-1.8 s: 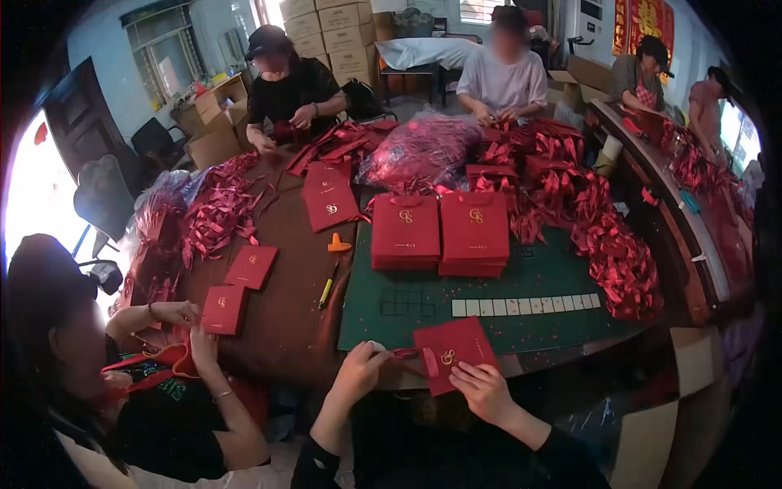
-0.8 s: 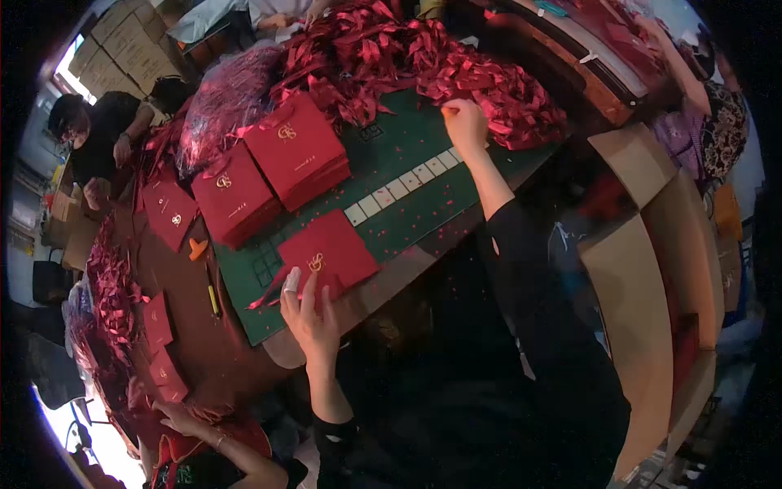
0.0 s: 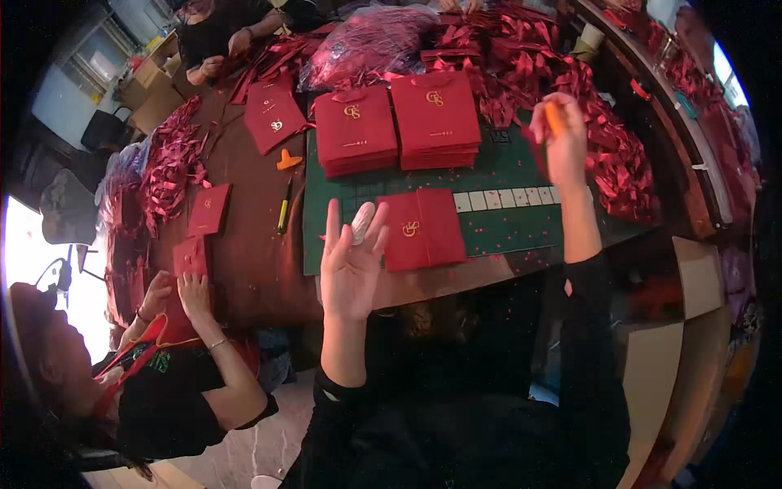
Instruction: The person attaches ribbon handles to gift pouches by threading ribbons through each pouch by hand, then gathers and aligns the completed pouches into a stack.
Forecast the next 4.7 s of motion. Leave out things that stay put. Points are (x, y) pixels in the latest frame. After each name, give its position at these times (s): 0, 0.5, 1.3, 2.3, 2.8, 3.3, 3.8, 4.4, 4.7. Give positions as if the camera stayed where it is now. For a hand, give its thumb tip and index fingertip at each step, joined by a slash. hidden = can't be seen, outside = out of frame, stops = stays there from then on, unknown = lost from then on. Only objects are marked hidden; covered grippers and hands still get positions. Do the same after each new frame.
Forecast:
red gift pouch with gold logo: (422, 229) (422, 229) (419, 237) (422, 241) (424, 246) (421, 244) stops
red satin ribbon handle: (539, 153) (406, 312) (431, 265) (431, 266) (430, 267) (435, 269) (423, 260) (442, 230) (433, 241)
left hand: (342, 228)/(337, 199) (337, 243)/(306, 223) (385, 233)/(384, 221) (386, 234)/(388, 222) (369, 236)/(373, 229) (384, 264)/(377, 233) (400, 266)/(387, 235) (390, 275)/(386, 265) (391, 278)/(390, 267)
right hand: (550, 106)/(544, 99) (379, 276)/(365, 261) (409, 211)/(405, 211) (399, 223)/(401, 225) (403, 227)/(408, 219) (400, 233)/(399, 219) (435, 266)/(424, 256) (433, 235)/(424, 242) (426, 252)/(424, 252)

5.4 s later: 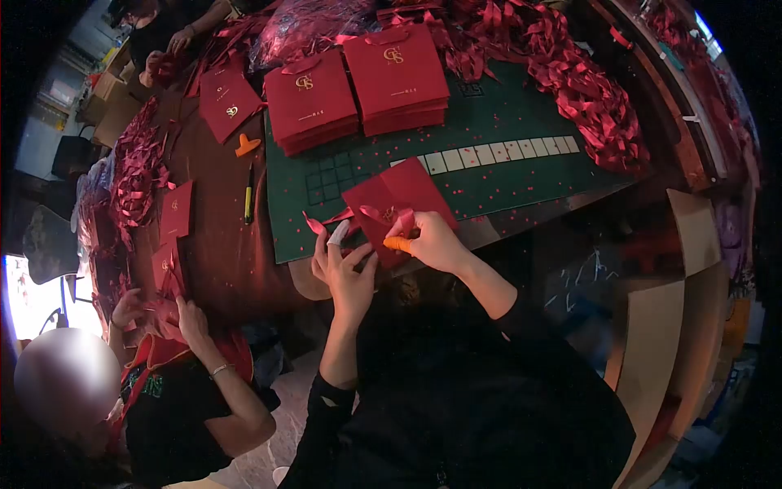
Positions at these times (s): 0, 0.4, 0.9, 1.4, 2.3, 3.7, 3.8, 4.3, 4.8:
red gift pouch with gold logo: (398, 208) (399, 206) (385, 219) (386, 221) (397, 119) hidden hidden hidden hidden
red satin ribbon handle: (398, 222) (389, 223) (350, 254) (358, 251) (339, 130) hidden hidden hidden hidden
stack of red gift pouches: (396, 78) (396, 78) (396, 78) (396, 78) (396, 78) (405, 155) (405, 187) (411, 179) (402, 189)
left hand: (374, 258)/(369, 248) (375, 256)/(373, 246) (328, 267)/(329, 261) (332, 236)/(319, 215) (273, 170)/(260, 148) (417, 197)/(398, 141) (415, 219)/(408, 173) (409, 214)/(403, 176) (379, 188)/(388, 168)
right hand: (390, 244)/(390, 240) (387, 243)/(388, 240) (384, 224)/(390, 224) (367, 224)/(377, 215) (432, 91)/(436, 75) (458, 174)/(433, 125) (442, 199)/(409, 141) (488, 179)/(481, 124) (424, 207)/(448, 145)

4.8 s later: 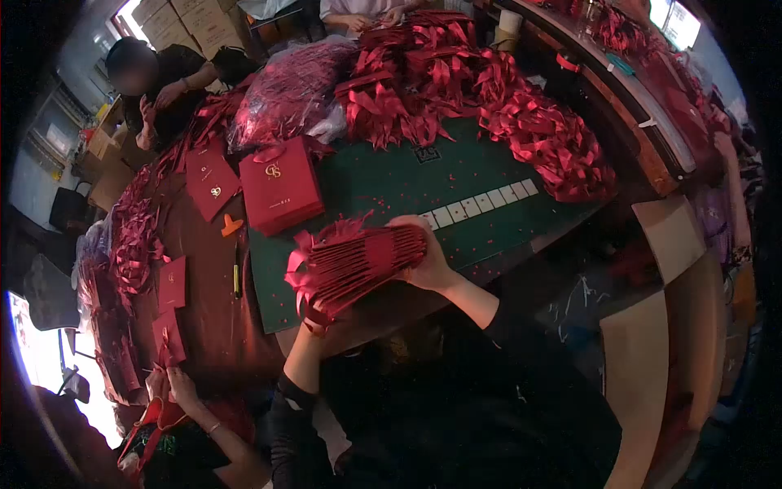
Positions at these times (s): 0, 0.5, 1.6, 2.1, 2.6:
stack of red gift pouches: (363, 264) (367, 250) (363, 306) (359, 309) (356, 308)
left hand: (347, 262)/(354, 243) (372, 292)/(362, 250) (328, 305)/(353, 273) (322, 303)/(350, 265) (329, 318)/(349, 271)
right hand: (381, 279)/(393, 223) (400, 280)/(405, 237) (375, 298)/(372, 277) (366, 307)/(368, 289) (364, 307)/(356, 295)

